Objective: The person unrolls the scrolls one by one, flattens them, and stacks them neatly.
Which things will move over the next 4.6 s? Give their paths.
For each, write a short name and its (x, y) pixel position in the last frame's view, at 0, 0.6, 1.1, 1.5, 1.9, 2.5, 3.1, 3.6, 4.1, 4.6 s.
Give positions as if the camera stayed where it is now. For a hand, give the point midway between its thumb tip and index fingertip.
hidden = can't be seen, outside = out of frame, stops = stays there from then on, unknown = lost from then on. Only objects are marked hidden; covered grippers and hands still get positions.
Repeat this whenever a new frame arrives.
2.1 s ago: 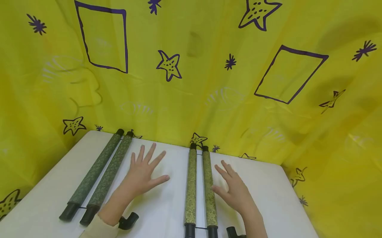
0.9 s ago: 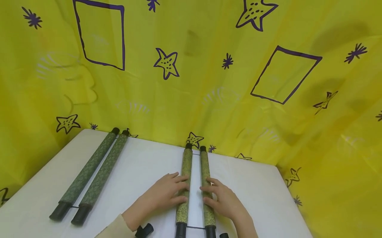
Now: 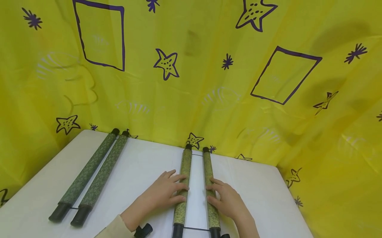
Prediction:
left hand: (190, 195) (190, 193) (190, 194) (187, 193) (186, 193) (184, 192) (180, 190) (177, 189) (174, 188) (172, 188)
right hand: (209, 194) (212, 196) (211, 200) (212, 199) (214, 197) (217, 198) (218, 200) (220, 200) stops

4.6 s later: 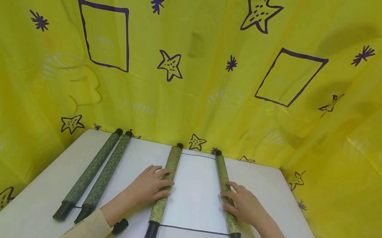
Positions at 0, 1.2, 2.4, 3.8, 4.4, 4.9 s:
left hand: (174, 189) (168, 187) (161, 189) (154, 185) (152, 185) (150, 185)
right hand: (224, 201) (231, 203) (238, 205) (240, 205) (244, 202) (247, 204)

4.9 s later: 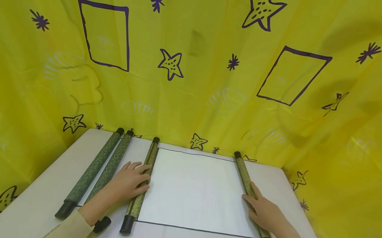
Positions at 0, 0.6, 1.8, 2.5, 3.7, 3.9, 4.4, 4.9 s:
left hand: (151, 185) (148, 185) (146, 186) (146, 186) (91, 167) (86, 166) (94, 172) (104, 168)
right hand: (249, 204) (250, 205) (259, 206) (258, 205) (158, 174) (143, 173) (112, 174) (110, 171)

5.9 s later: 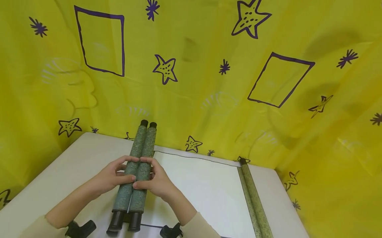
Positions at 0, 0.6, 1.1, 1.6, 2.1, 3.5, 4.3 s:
dark green patterned scroll: (137, 172) (167, 175) (175, 177) stops
left hand: (139, 169) (169, 172) (174, 172) (173, 170) (173, 169) (171, 166) (169, 165)
right hand: (140, 171) (170, 174) (184, 173) (186, 174) (186, 173) (189, 172) (190, 172)

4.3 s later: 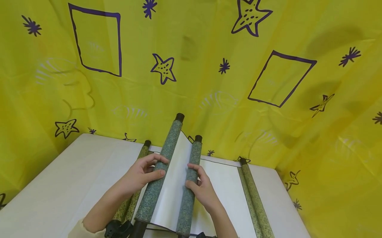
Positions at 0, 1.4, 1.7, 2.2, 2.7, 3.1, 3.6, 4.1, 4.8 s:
left hand: (168, 168) (166, 166) (166, 166) (164, 165) (163, 164) (161, 164) (159, 163) (158, 163) (156, 162)

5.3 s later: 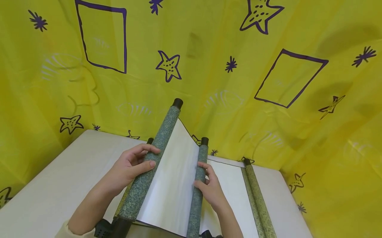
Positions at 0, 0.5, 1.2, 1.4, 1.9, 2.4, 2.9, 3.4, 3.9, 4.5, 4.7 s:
dark green patterned scroll: (174, 174) (174, 175) (173, 174) (173, 174) (172, 174) (171, 173) (172, 174) (176, 180) (179, 183) stops
left hand: (157, 159) (156, 158) (154, 156) (154, 156) (151, 155) (149, 154) (146, 153) (149, 161) (150, 169) (147, 169) (146, 171)
right hand: (198, 172) (200, 172) (202, 172) (202, 172) (203, 173) (204, 172) (209, 172) (219, 173) (225, 173) (227, 173) (228, 174)

